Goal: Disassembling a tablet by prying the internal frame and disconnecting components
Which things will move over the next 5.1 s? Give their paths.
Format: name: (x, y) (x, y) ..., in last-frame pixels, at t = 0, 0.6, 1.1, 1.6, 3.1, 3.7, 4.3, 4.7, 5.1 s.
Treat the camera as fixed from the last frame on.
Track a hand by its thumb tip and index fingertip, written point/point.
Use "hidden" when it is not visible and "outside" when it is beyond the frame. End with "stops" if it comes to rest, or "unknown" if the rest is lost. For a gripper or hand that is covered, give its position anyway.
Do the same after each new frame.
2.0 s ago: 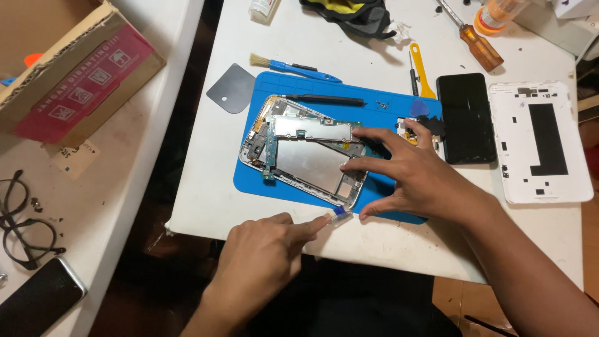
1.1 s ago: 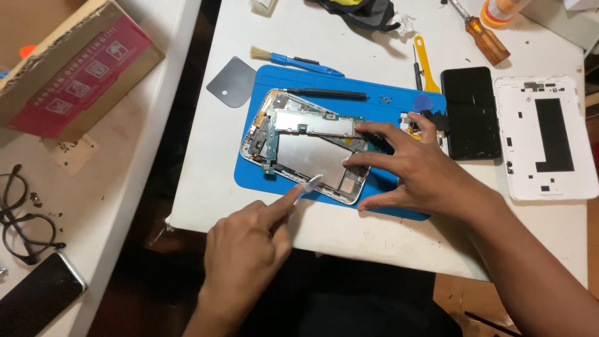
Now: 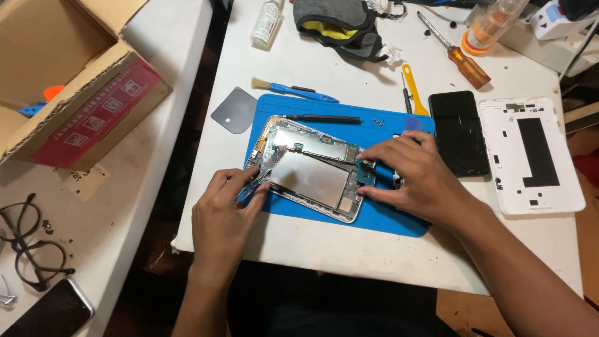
clear toothbrush with blue bristles: (260, 177) (254, 169) (252, 159) (251, 157) (319, 220) (336, 205) (337, 201) stops
left hand: (266, 187)/(256, 167) (261, 177)/(256, 159) (254, 175)/(250, 153) (254, 175)/(250, 151) (296, 255)/(315, 216) (314, 240)/(339, 202) (317, 231)/(333, 198) stops
right hand: (363, 195)/(360, 157) (361, 193)/(361, 168) (371, 169)/(368, 156) (371, 171)/(369, 156) (355, 226)/(342, 186) stops

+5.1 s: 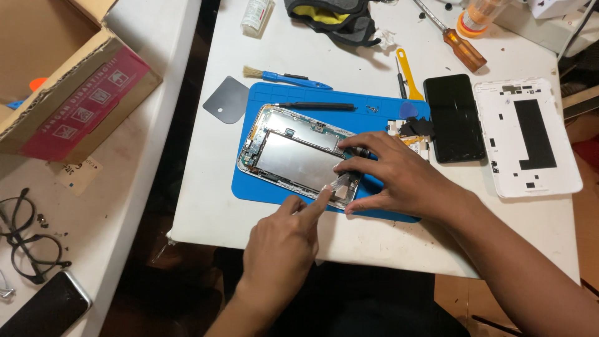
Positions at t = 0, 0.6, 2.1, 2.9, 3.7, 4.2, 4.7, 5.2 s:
clear toothbrush with blue bristles: (332, 187) (328, 207) (322, 214) (331, 212) (330, 206) (320, 206) (328, 207) (318, 205)
left hand: (310, 225)/(328, 189) (310, 237)/(325, 205) (295, 247)/(318, 210) (306, 249)/(326, 211) (312, 248)/(331, 201) (297, 248)/(316, 202) (309, 254)/(323, 206) (298, 246)/(314, 201)
right hand: (347, 216)/(338, 173) (350, 211)/(333, 180) (343, 221)/(326, 198) (352, 208)/(329, 195) (357, 204)/(327, 194) (354, 207)/(328, 194) (355, 208)/(330, 195) (347, 219)/(331, 195)

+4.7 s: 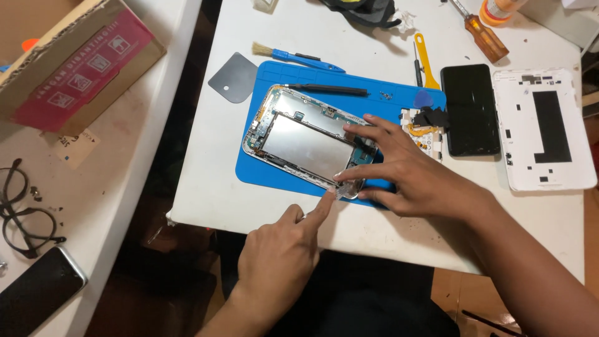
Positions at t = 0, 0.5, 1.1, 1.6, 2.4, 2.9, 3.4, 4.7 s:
clear toothbrush with blue bristles: (334, 193) (325, 190) (314, 188) (321, 185) (316, 196) (324, 184) (311, 183) (313, 182)
left hand: (312, 239)/(330, 192) (301, 231)/(320, 186) (290, 229)/(307, 185) (299, 222)/(314, 183) (294, 223)/(311, 186) (303, 218)/(317, 181) (293, 217)/(306, 177) (294, 218)/(309, 176)
right hand: (362, 195)/(338, 181) (354, 206)/(339, 181) (342, 204)/(344, 177) (336, 200)/(345, 180) (337, 197)/(346, 180) (338, 202)/(345, 177) (337, 199)/(341, 178) (338, 193)/(341, 177)

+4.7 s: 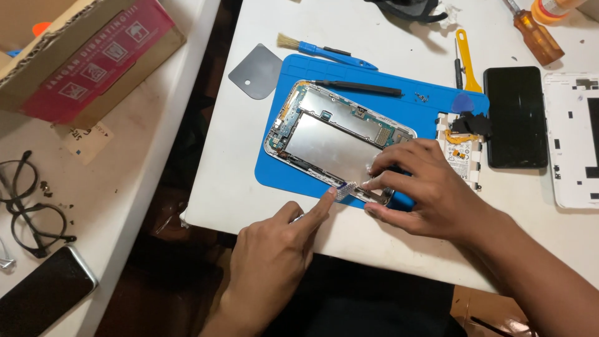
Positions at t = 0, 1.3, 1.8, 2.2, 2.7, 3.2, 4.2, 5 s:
clear toothbrush with blue bristles: (337, 195) (341, 206) (331, 190) (331, 192) (329, 189) (296, 178) (298, 178) (290, 177)
left hand: (315, 231)/(333, 188) (324, 241)/(337, 198) (319, 224)/(327, 184) (322, 222)/(329, 188) (319, 220)/(324, 186) (287, 206)/(290, 173) (290, 210)/(294, 171) (283, 208)/(286, 172)
right hand: (364, 208)/(369, 191) (362, 204)/(365, 188) (363, 206)/(364, 188) (364, 209)/(365, 190) (364, 208)/(365, 191) (364, 209)/(366, 191) (365, 208)/(370, 191) (366, 208)/(357, 187)

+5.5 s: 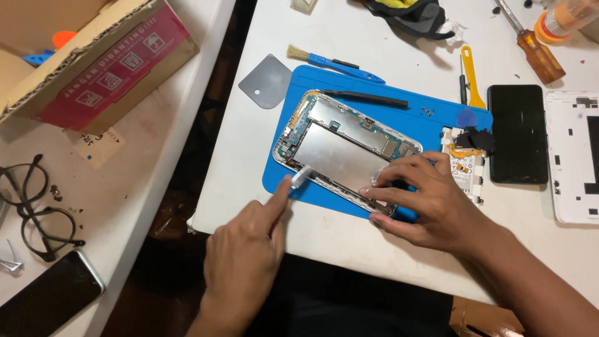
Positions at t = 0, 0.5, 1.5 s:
clear toothbrush with blue bristles: (294, 183) (262, 168) (272, 168)
left hand: (288, 216)/(288, 175) (254, 203)/(254, 163) (258, 205)/(267, 163)

